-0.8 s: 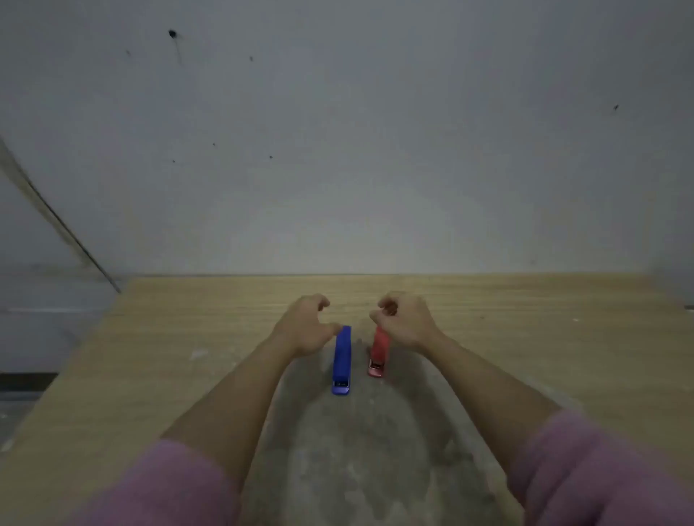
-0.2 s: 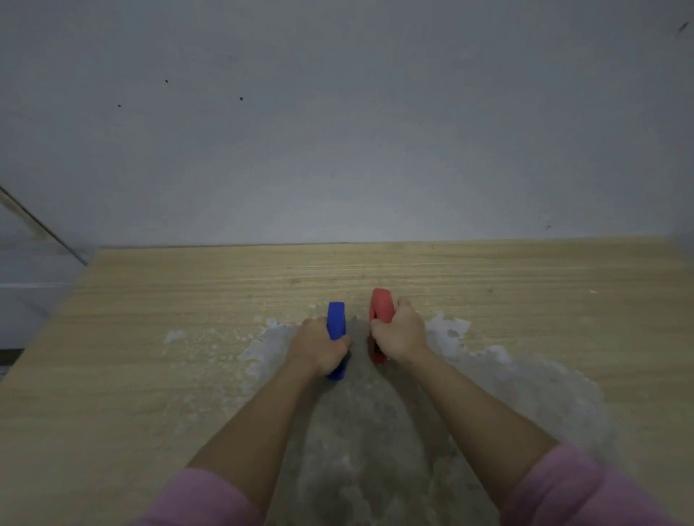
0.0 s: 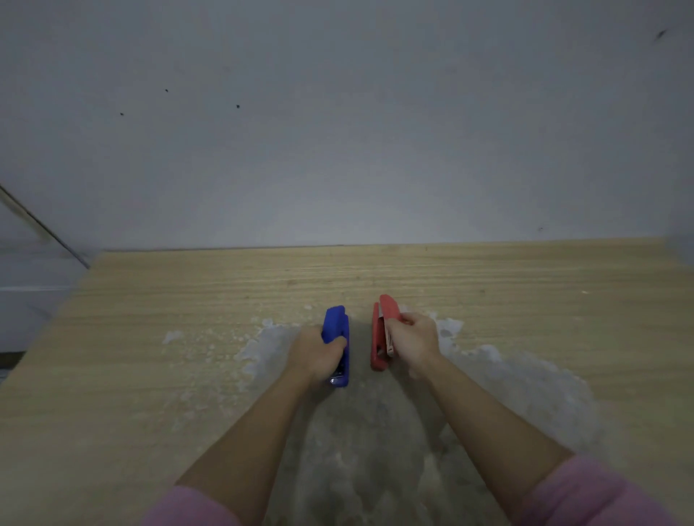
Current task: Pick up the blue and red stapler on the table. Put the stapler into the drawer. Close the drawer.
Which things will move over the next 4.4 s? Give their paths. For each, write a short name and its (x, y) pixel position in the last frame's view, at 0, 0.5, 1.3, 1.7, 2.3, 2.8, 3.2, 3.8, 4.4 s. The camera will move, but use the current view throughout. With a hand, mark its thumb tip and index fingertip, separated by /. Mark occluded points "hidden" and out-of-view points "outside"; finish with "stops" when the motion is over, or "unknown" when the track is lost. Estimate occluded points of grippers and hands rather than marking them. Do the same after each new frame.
blue stapler: (337, 345) (470, 422) outside outside outside outside outside outside outside
red stapler: (385, 331) (529, 414) outside outside outside outside outside outside outside
left hand: (338, 338)/(336, 347) (437, 393)/(447, 397) outside outside outside outside outside outside outside
right hand: (388, 322)/(384, 319) (519, 408)/(505, 396) outside outside outside outside outside outside outside

